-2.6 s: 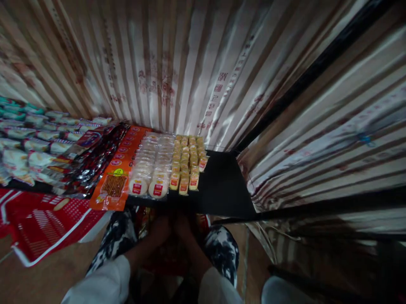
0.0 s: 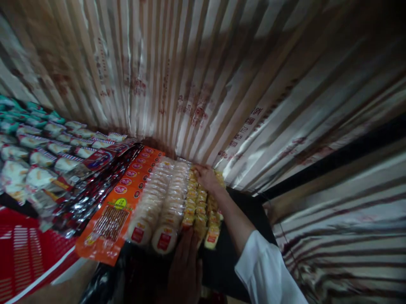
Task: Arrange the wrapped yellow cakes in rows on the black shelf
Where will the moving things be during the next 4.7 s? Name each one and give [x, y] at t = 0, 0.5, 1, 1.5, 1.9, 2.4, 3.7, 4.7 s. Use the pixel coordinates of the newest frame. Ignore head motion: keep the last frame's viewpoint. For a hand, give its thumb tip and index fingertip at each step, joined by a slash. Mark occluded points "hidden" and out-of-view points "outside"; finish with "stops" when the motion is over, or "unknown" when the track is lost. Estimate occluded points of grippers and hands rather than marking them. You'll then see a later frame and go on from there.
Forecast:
left hand: [196, 259]/[196, 235] [195, 260]/[196, 236] [196, 265]/[205, 247] [197, 267]/[204, 244] [198, 267]/[205, 246] [199, 265]/[206, 244] [204, 264]/[206, 242] [202, 266]/[204, 244]
right hand: [196, 172]/[191, 170] [183, 171]/[178, 172] [206, 201]/[200, 197] [206, 191]/[203, 188] [203, 195]/[201, 193] [205, 192]/[201, 191] [204, 177]/[201, 175] [212, 239]/[215, 224]

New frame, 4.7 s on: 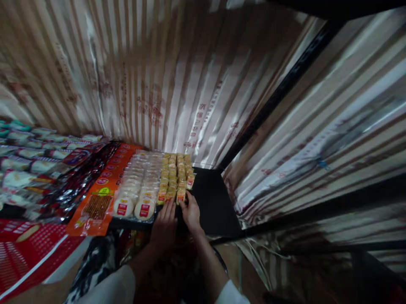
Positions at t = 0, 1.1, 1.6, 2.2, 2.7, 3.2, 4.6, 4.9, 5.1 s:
left hand: [175, 218]/[175, 204] [182, 218]/[187, 207] [183, 219]/[187, 208] [183, 217]/[186, 205] stops
right hand: [181, 200]/[184, 191] [189, 184]/[185, 183] [186, 177]/[183, 175] [184, 170]/[182, 167] [182, 166]/[181, 165] [181, 161]/[183, 159] [179, 154]/[183, 153] [178, 154]/[180, 152] [178, 153]/[178, 152]

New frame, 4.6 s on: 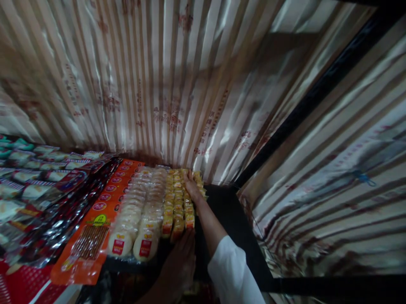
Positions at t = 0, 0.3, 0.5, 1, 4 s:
left hand: [194, 256]/[197, 238] [195, 256]/[195, 238] [194, 255]/[196, 238] [192, 259]/[195, 248] [192, 253]/[197, 240]
right hand: [185, 172]/[189, 169] [183, 172]/[186, 168] [184, 171]/[183, 169] [203, 204]/[200, 197] [209, 183]/[200, 180]

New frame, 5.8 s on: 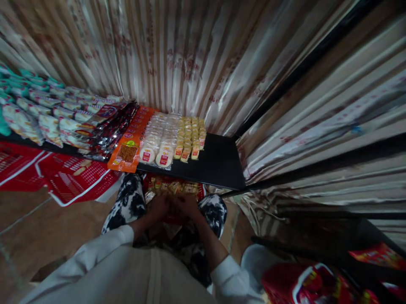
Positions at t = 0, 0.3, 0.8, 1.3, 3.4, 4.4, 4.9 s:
wrapped yellow cake: hidden [184, 191] [189, 186] [195, 177] [204, 148] stops
left hand: [166, 201]/[170, 193] [179, 196]/[179, 188] [186, 189]/[188, 189] [194, 184]/[191, 181] [210, 160]/[206, 153] [153, 195]/[155, 193] [157, 194]/[157, 191]

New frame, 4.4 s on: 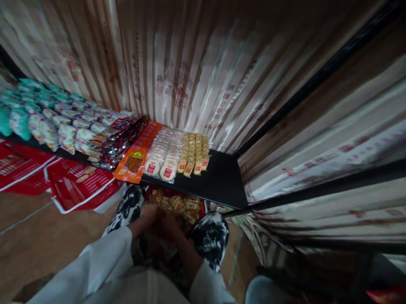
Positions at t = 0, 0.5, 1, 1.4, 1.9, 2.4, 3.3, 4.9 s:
wrapped yellow cake: hidden hidden [172, 201] [187, 195] [196, 196] [196, 192] [206, 178] [204, 168]
left hand: [153, 207]/[155, 206] [158, 207]/[158, 204] [172, 196]/[170, 193] [184, 194]/[183, 188] [191, 196]/[191, 188] [196, 191]/[196, 181] [198, 187]/[196, 180] [181, 209]/[185, 210]
right hand: [159, 212]/[155, 213] [163, 213]/[159, 211] [174, 206]/[175, 201] [190, 202]/[190, 196] [205, 206]/[201, 196] [203, 196]/[203, 191] [208, 178]/[212, 172] [199, 194]/[197, 190]

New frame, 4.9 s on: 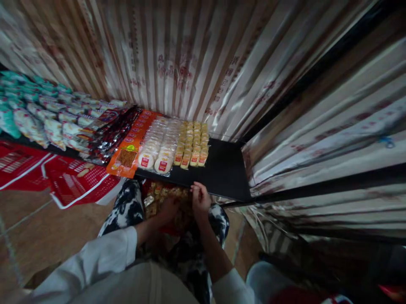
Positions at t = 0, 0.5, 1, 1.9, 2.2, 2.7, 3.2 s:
wrapped yellow cake: hidden hidden hidden [192, 191] [205, 190] [219, 188] [230, 172]
left hand: [178, 203]/[182, 203] [150, 201]/[151, 195] [149, 196]/[153, 194] [192, 189]/[191, 182] [204, 186]/[202, 176] [217, 187]/[217, 174] [230, 167]/[227, 162]
right hand: [196, 187]/[194, 183] [157, 213]/[153, 208] [165, 207]/[160, 203] [200, 194]/[196, 192] [212, 193]/[210, 191] [228, 190]/[226, 189] [236, 177]/[238, 173]

